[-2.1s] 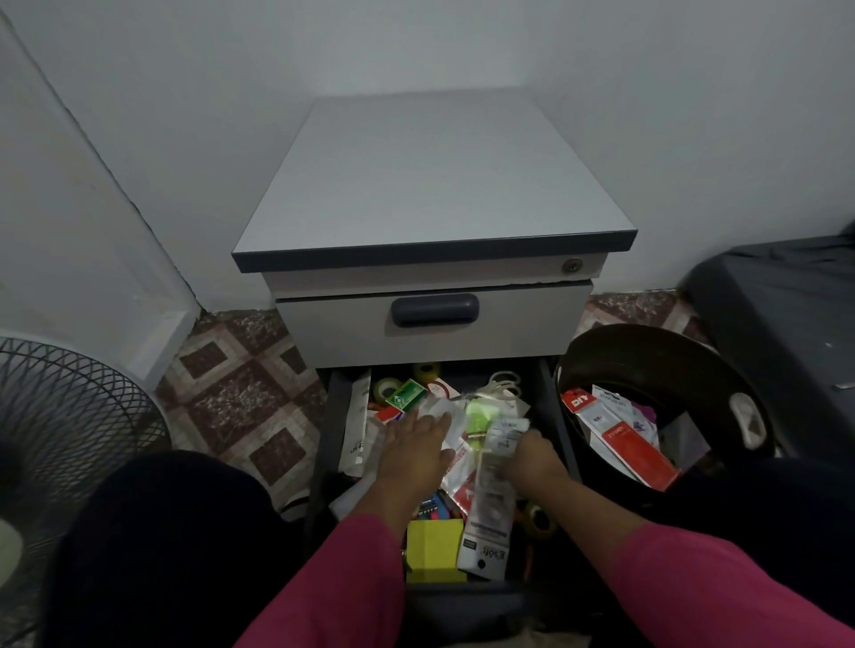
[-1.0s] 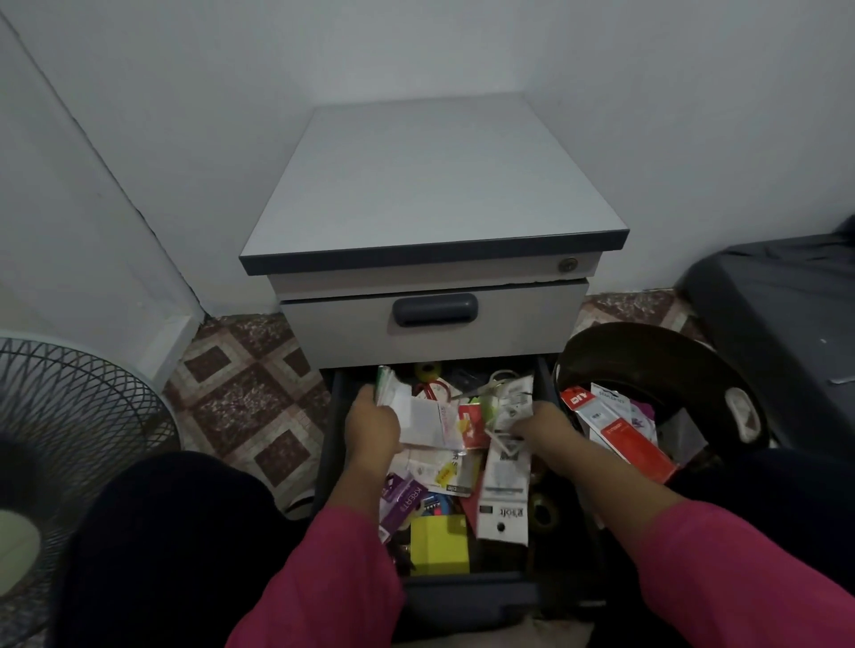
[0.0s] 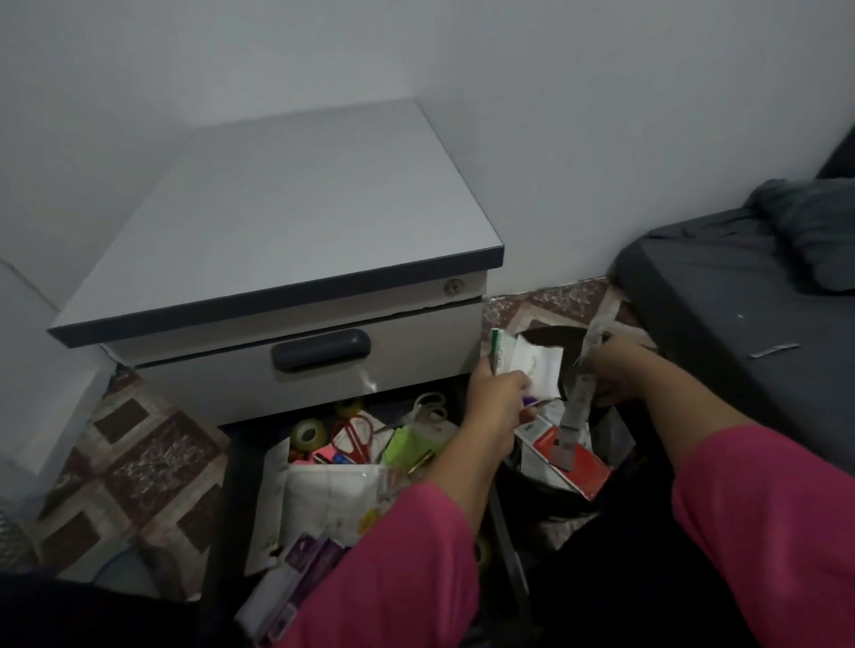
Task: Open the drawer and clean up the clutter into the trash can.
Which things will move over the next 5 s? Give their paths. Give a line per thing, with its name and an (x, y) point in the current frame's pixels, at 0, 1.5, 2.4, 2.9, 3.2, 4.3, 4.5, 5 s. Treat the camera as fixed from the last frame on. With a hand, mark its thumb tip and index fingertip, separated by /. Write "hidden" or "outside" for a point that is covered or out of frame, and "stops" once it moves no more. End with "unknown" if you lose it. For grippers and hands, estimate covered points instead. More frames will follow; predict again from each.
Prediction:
long white printed package: (578, 398) (585, 414) stops
clear wrapper with green and red ends: (528, 363) (445, 499) stops
white and purple cardboard packaging: (283, 548) (299, 546) (311, 543) (318, 537) (316, 532) (291, 492) (309, 492) (476, 451)
clear blister pack with yellow label: (337, 500) (352, 502) (360, 496) (368, 498) (367, 496) (382, 476) (418, 474) (590, 407)
left hand: (525, 386)/(515, 358) (289, 501)/(289, 489) (307, 567)/(270, 496) (314, 563)/(288, 502) (313, 554)/(287, 499) (276, 496)/(277, 481) (297, 500)/(306, 479) (462, 463)/(470, 438)
right hand: (581, 375)/(584, 376) (412, 480)/(419, 455) (384, 494)/(392, 467) (376, 496)/(387, 467) (386, 502)/(388, 470) (422, 445)/(413, 447) (459, 443)/(450, 448) (632, 387)/(633, 396)

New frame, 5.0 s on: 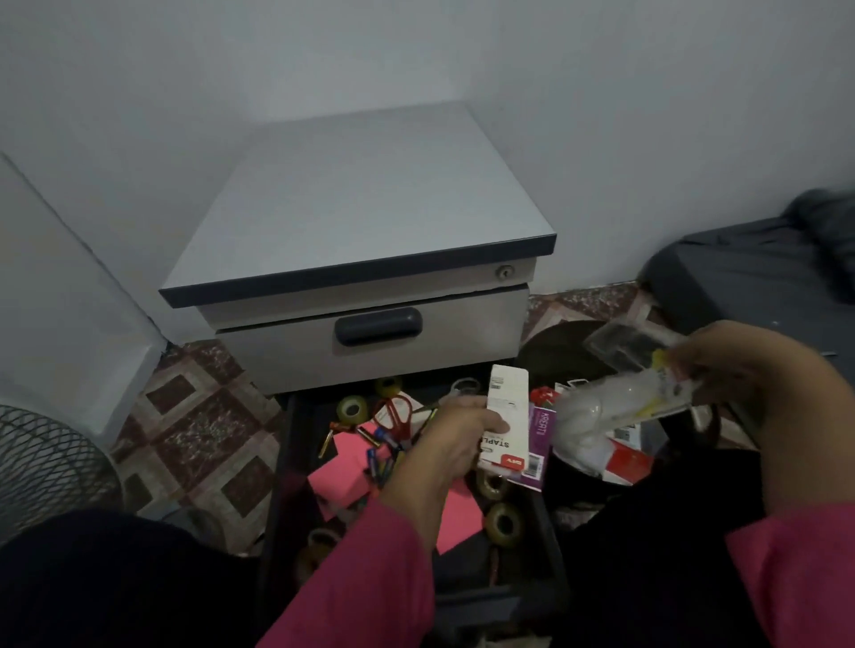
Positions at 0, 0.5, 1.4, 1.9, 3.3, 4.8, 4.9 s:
white and purple cardboard packaging: (516, 428) (571, 408) (559, 411) stops
clear blister pack with yellow label: (625, 394) (611, 433) stops
green and white sticky note pads: (444, 424) (444, 424) (444, 424) (436, 443) (443, 435) (449, 429) (444, 427)
yellowish tape roll: (351, 410) (351, 410) (351, 410) hidden (354, 434) stops
left hand: (504, 436)/(512, 414) (567, 391)/(543, 377) (363, 476)/(367, 459) (375, 416)/(369, 393) (359, 471)/(371, 453) (368, 491)/(360, 485) (366, 493)/(360, 485)
right hand: (671, 372)/(672, 380) (621, 371)/(654, 367) (480, 457)/(480, 450) (433, 423)/(431, 391) (469, 435)/(450, 417) (456, 420)/(468, 400) (444, 425)/(462, 400)

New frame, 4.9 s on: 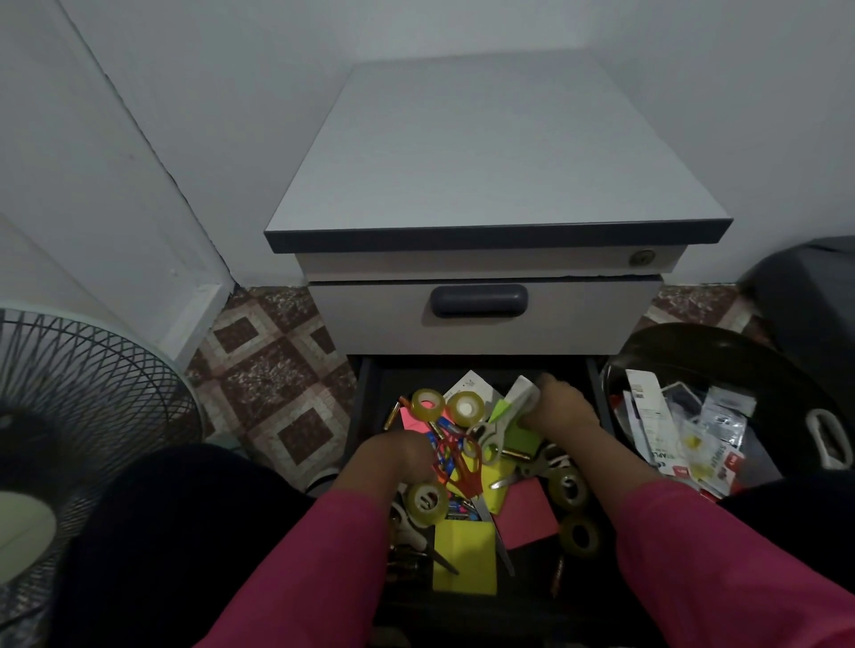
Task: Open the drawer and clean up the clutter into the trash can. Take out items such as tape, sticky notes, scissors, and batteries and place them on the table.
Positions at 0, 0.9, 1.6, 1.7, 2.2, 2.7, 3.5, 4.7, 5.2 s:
green and white sticky note pads: (518, 417) (534, 412) (518, 450) (516, 451) (516, 458) (518, 462) (523, 404) (540, 131) (530, 122)
yellowish tape roll: (426, 502) (426, 502) (432, 485) (432, 485) (432, 484) (432, 485) (448, 412) (457, 141) (457, 141)
yellowish tape roll: (385, 533) (385, 533) (385, 533) (385, 533) (385, 533) (405, 512) (439, 426) (404, 103) (416, 126)
left hand: (431, 471)/(421, 460) (427, 480)/(415, 462) (389, 486)/(389, 472) (382, 492)/(386, 479) (379, 501)/(389, 490) (401, 490)/(425, 459) (436, 418)/(450, 384) (394, 104)/(382, 88) (408, 104)/(384, 122)
right hand: (519, 414)/(540, 390) (557, 406)/(556, 404) (544, 447)/(542, 442) (543, 449)/(540, 443) (532, 459)/(546, 440) (533, 463)/(542, 449) (535, 403)/(532, 396) (571, 126)/(588, 88) (537, 149)/(517, 129)

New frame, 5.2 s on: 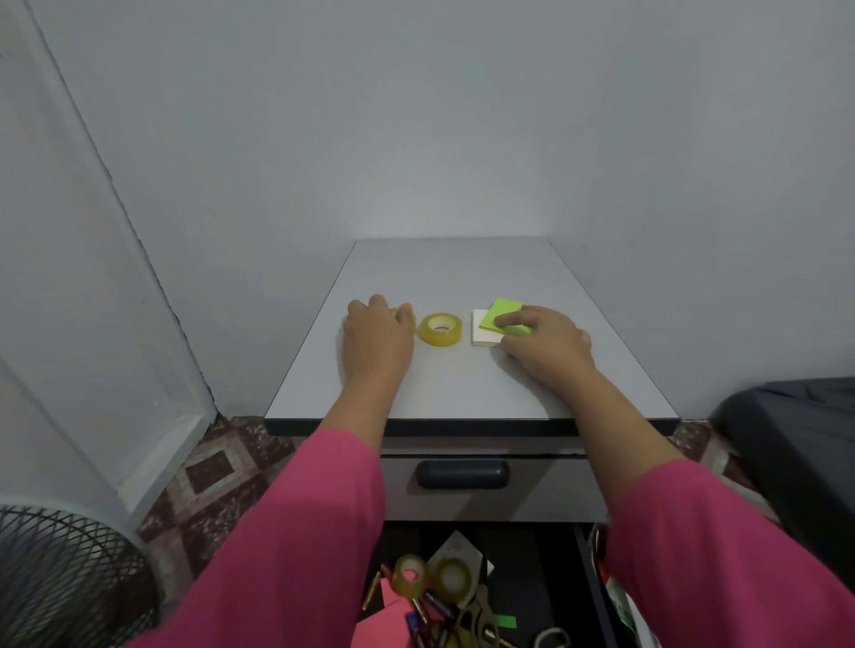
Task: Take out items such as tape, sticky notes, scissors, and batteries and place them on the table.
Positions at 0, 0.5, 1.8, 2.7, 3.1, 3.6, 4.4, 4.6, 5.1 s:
green and white sticky note pads: (502, 319) (505, 301) stops
yellowish tape roll: (441, 329) (436, 314) (424, 308) (425, 306) (416, 323) (407, 351) (403, 326) stops
yellowish tape roll: (406, 319) hidden (386, 307) (388, 304) (375, 321) (353, 345) (360, 322) stops
left hand: (400, 302)/(379, 309) (424, 316)/(428, 308) (425, 340)/(423, 319) (440, 323)/(428, 301) (427, 344)/(417, 318) (402, 366)/(393, 347) (411, 346)/(399, 326) (412, 345)/(399, 322) (440, 445)/(424, 390)
right hand: (509, 340)/(491, 321) (501, 320)/(487, 304) (508, 349)/(494, 331) (493, 326)/(502, 305) (498, 335)/(502, 309) (507, 351)/(505, 362) (508, 353)/(505, 364) (508, 353)/(506, 366) (500, 443)/(504, 402)

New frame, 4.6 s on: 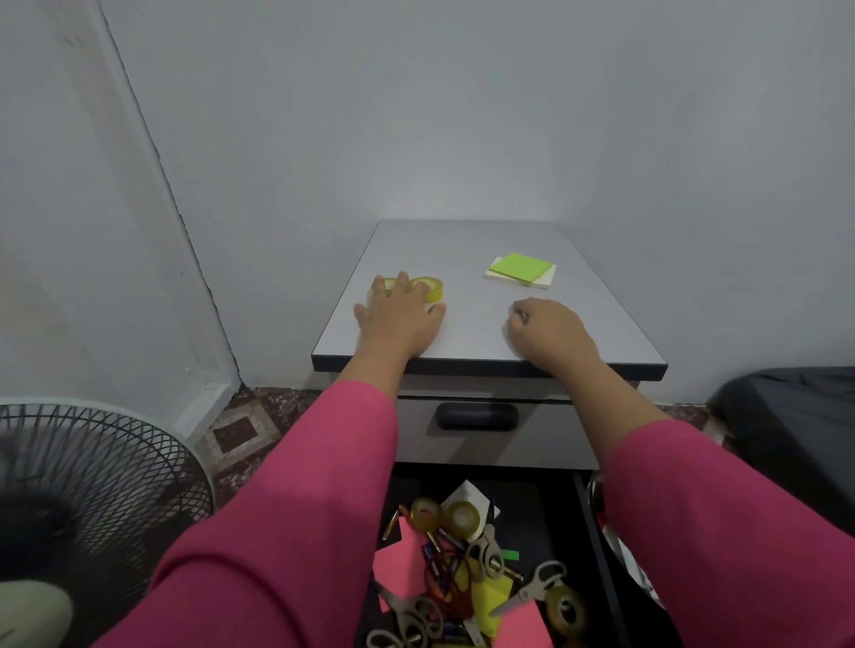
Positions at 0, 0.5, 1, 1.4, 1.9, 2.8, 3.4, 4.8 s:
pair of yellowish tape rolls: (566, 616) (566, 616) (566, 616) outside outside outside outside (495, 521)
two white-handled scissors: (407, 621) (407, 621) (407, 621) outside outside (418, 643) (417, 614) (436, 525)
left hand: (436, 303)/(424, 285) (461, 379)/(447, 336) (434, 565)/(450, 536) (418, 570)/(437, 546) (412, 616)/(432, 594) (427, 623)/(419, 588) (408, 589)/(414, 593) (428, 525)/(423, 522)
right hand: (521, 312)/(517, 325) (512, 383)/(516, 350) (559, 610)/(557, 588) (564, 630)/(558, 599) (565, 623)/(557, 604) (563, 643)/(555, 602) (568, 641)/(558, 609) (495, 538)/(495, 495)

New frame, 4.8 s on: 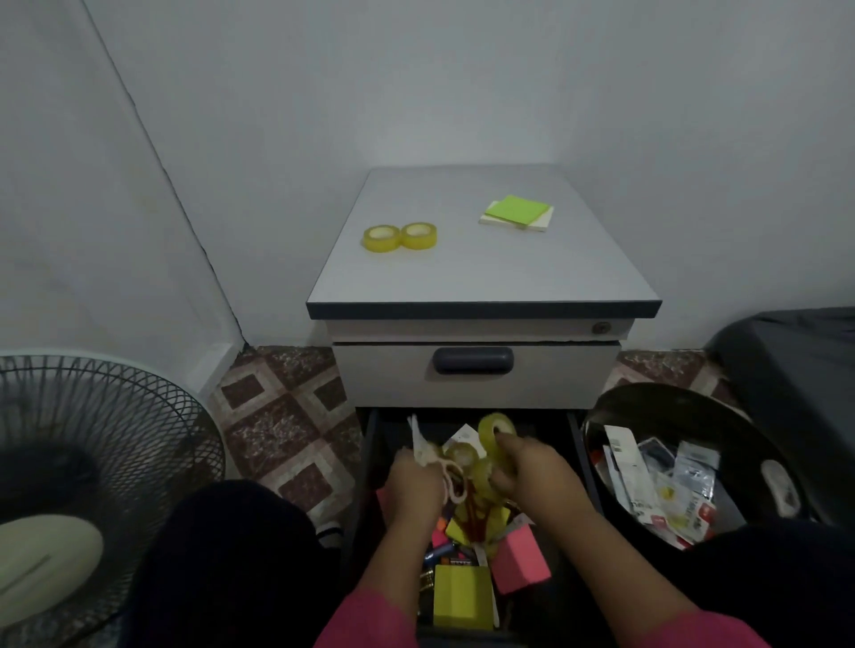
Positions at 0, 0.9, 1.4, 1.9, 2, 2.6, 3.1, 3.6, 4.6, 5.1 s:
pair of yellowish tape rolls: (492, 456) (446, 259) (448, 257) (448, 258) (448, 258) (451, 259) (421, 266) stops
two white-handled scissors: (436, 461) (398, 192) (433, 214) (432, 217) (434, 217) (422, 213) stops
left hand: (428, 461)/(424, 459) (398, 200)/(394, 202) (425, 204)/(429, 203) (422, 198)/(408, 211) (426, 195)/(409, 211) (457, 246)/(462, 238) (422, 256)/(426, 248) (411, 248)/(414, 252) (427, 522)/(425, 522) (452, 509)/(483, 498)
right hand: (490, 470)/(491, 432) (446, 254)/(451, 240) (464, 238)/(452, 241) (464, 238)/(452, 240) (466, 238)/(452, 240) (489, 228)/(476, 223) (488, 229)/(472, 226) (489, 237)/(472, 232) (496, 536)/(502, 533) (510, 538)/(530, 525)

